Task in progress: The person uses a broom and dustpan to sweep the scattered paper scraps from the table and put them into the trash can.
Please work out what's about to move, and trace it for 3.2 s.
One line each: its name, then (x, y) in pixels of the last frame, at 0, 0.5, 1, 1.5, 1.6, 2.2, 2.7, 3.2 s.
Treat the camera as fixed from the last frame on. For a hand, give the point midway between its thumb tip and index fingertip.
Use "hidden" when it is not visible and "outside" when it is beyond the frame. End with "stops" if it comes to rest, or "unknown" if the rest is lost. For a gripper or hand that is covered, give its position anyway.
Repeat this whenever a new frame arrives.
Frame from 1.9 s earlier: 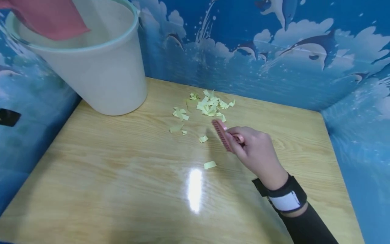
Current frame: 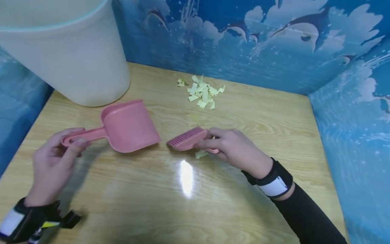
pink dustpan: (127, 127) (145, 140) (154, 146) (162, 147) (163, 147) (169, 147) (153, 143) (149, 152)
small pink hand brush: (189, 139) (214, 120) (205, 132) (229, 146) (220, 138) (187, 134) (211, 143) (193, 144)
bunch of yellow paper scraps: (202, 152) (203, 146) (203, 146) (203, 148) (200, 148) (178, 150) (163, 145) (161, 154)
left hand: (81, 135) (106, 140) (119, 143) (129, 142) (131, 142) (136, 144) (115, 141) (113, 149)
right hand: (199, 150) (225, 130) (216, 140) (230, 141) (221, 140) (189, 137) (211, 138) (193, 140)

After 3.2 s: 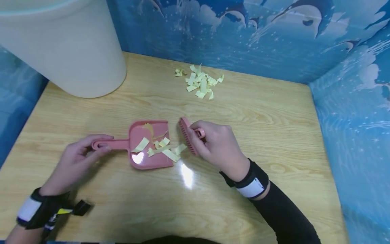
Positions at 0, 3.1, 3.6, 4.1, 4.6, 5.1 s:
pink dustpan: (147, 144) hidden hidden (115, 76) (146, 109) (148, 116)
small pink hand brush: (190, 136) (233, 128) (219, 90) (209, 105) (193, 78) (207, 105)
bunch of yellow paper scraps: (202, 82) (202, 82) (202, 82) (203, 87) (199, 103) (200, 111)
right hand: (191, 131) (239, 123) (222, 96) (214, 108) (197, 86) (212, 112)

